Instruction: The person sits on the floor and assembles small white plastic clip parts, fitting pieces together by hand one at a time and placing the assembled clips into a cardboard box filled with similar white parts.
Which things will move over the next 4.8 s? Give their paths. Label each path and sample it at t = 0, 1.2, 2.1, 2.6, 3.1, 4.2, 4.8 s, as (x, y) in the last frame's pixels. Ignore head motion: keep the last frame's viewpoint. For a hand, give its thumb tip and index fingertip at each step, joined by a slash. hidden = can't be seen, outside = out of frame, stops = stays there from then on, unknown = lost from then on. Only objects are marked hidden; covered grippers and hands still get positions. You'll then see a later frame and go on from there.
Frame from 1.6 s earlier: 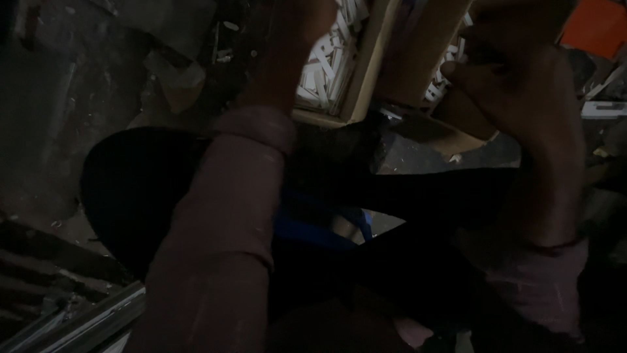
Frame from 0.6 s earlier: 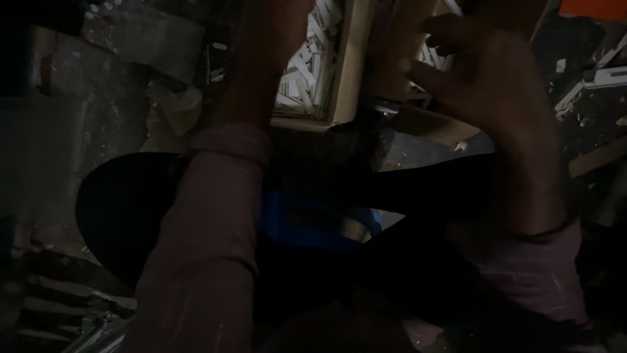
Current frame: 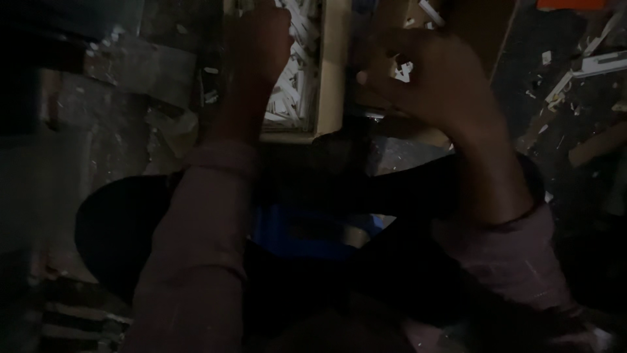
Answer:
white plastic clip with pegs: hidden (316, 16) (331, 18) (331, 20) (328, 25) (327, 2) outside
white slotted plastic piece: hidden (269, 10) (287, 22) (288, 27) (288, 25) outside (294, 18)
left hand: (284, 26)/(280, 30) (312, 16)/(301, 2) (326, 28)/outside (327, 32)/(323, 14) (330, 28)/(322, 21) outside outside
right hand: (365, 76)/(373, 47) (334, 47)/(338, 34) (343, 47)/(343, 29) (341, 45)/(341, 29) (331, 56)/(336, 40) (349, 44)/(338, 10) (439, 14)/(450, 3)

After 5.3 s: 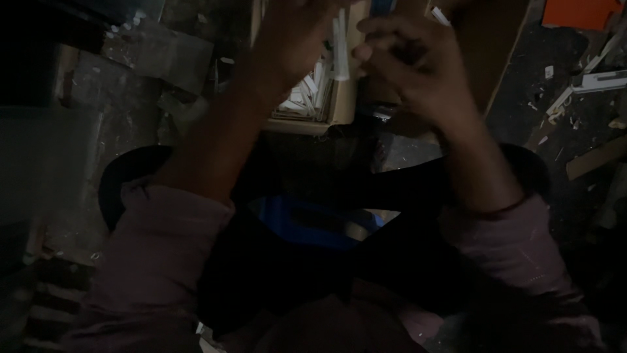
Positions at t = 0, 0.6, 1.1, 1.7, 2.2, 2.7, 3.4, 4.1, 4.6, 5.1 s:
white slotted plastic piece: (340, 43) (363, 32) (356, 36) (357, 49) (353, 50) (351, 45) (373, 32) (384, 41) (402, 13) (394, 8)
left hand: outside (299, 9)/(298, 10) (267, 41)/(263, 29) (275, 32)/(276, 27) (274, 43)/(269, 31) (262, 41)/(249, 38) (358, 0)/outside outside (394, 5)/outside (412, 14)/outside
right hand: (369, 54)/(363, 36) (369, 39)/(370, 30) (360, 44)/(364, 34) (358, 49)/(361, 20) (352, 53)/(357, 26) (358, 47)/(360, 5) (375, 26)/(364, 20) (383, 26)/(372, 25) (388, 17)/(393, 11) (373, 30)/(393, 12)

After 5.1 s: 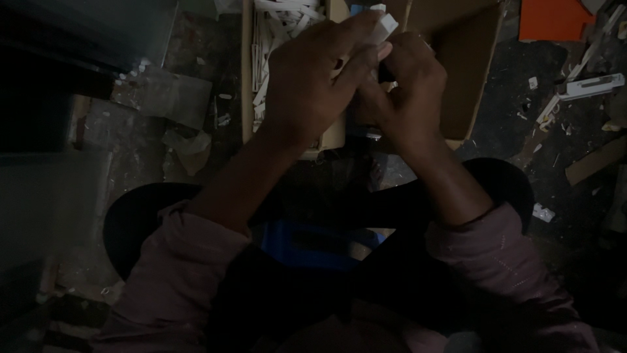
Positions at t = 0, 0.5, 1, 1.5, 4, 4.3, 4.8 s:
white slotted plastic piece: (368, 47) (360, 43) (367, 51) (407, 15) hidden (439, 79) hidden
white plastic clip with pegs: (382, 27) (355, 32) (358, 26) (366, 19) hidden hidden hidden
left hand: (381, 54)/(374, 14) (346, 22)/outside (332, 19)/(335, 21) (307, 7)/outside unknown
right hand: (352, 66)/(368, 50) (355, 63)/(357, 48) (372, 60)/(362, 57) (380, 47)/(393, 32) (468, 41)/(474, 28) (451, 75)/(457, 59) (447, 83)/(458, 73)

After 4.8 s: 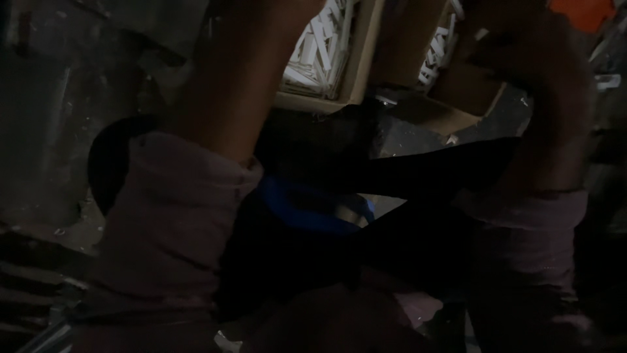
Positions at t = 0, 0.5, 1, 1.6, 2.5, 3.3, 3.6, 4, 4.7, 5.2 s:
right hand: (477, 51)/(490, 42) (458, 17)/(464, 4) (448, 29)/(459, 11) (451, 38)/(460, 26) (441, 37)/(454, 15) (438, 39)/(449, 21) (449, 31)/(451, 13) (448, 20)/(447, 5) outside outside

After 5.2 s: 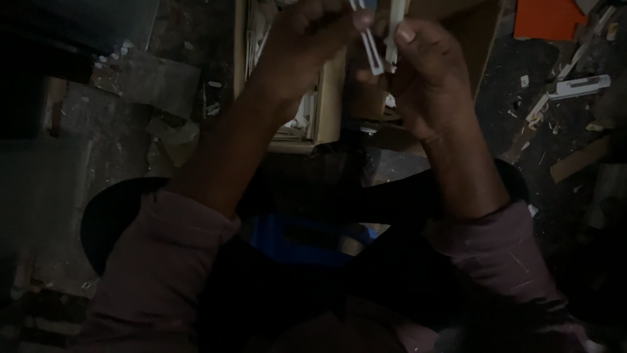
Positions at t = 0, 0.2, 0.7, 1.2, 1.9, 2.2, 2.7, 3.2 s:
white plastic clip with pegs: (396, 25) (405, 14) (379, 22) (374, 30) (370, 32) (376, 23) (369, 21) (371, 21)
white slotted plastic piece: (367, 37) (348, 26) (345, 33) (344, 36) (362, 30) (368, 21) stops
left hand: (358, 21)/(362, 15) (338, 10)/(337, 13) (353, 8)/(347, 8) (356, 15)/(335, 36) (373, 33)/(357, 8) (377, 40)/(363, 2) (359, 19)/(359, 14) (330, 5)/outside
right hand: (410, 35)/(387, 32) (409, 29)/(402, 27) (384, 43)/(382, 39) (378, 50)/(379, 49) (368, 57)/(380, 66) (376, 54)/(382, 68) (375, 52)/(376, 32) (382, 48)/(376, 39)

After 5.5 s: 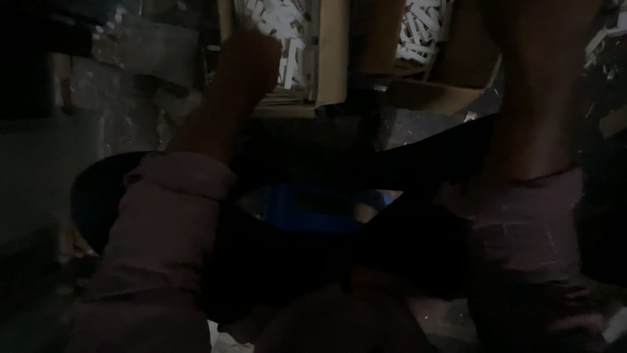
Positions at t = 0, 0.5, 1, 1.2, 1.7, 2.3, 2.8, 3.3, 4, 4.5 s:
left hand: (269, 49)/(262, 59) (263, 79)/(259, 77) (254, 77)/(242, 61) (261, 77)/(250, 61) outside outside outside outside outside outside

